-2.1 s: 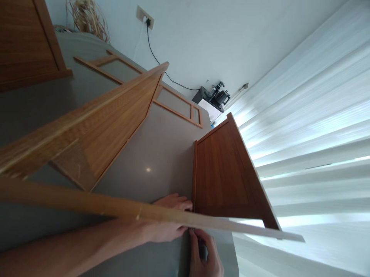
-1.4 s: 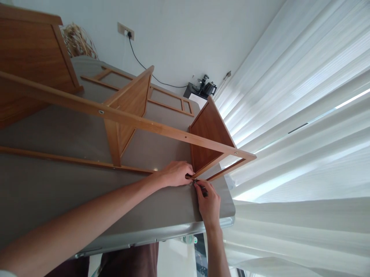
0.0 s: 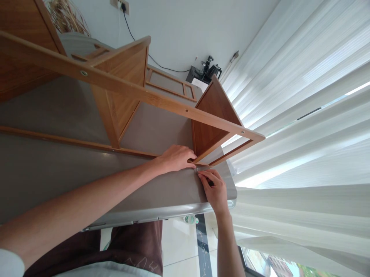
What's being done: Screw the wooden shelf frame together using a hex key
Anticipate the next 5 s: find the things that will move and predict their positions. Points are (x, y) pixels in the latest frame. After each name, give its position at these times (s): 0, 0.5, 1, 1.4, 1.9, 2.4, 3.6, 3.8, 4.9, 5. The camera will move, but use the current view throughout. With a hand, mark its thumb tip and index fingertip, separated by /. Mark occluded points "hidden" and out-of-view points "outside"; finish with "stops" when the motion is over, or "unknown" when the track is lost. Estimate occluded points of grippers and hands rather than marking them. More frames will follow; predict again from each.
small metal hex key: (204, 177) (204, 177) (203, 176) (203, 175) (199, 172) (200, 174) (196, 172) (196, 173) (202, 176) (201, 176)

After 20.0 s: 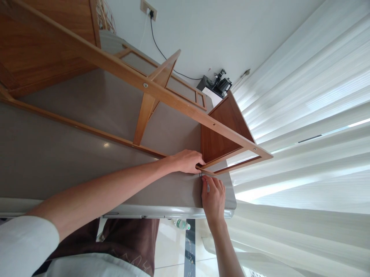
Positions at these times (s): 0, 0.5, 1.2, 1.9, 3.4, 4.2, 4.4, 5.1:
left hand: (201, 171)/(202, 169) (200, 170)/(205, 159) stops

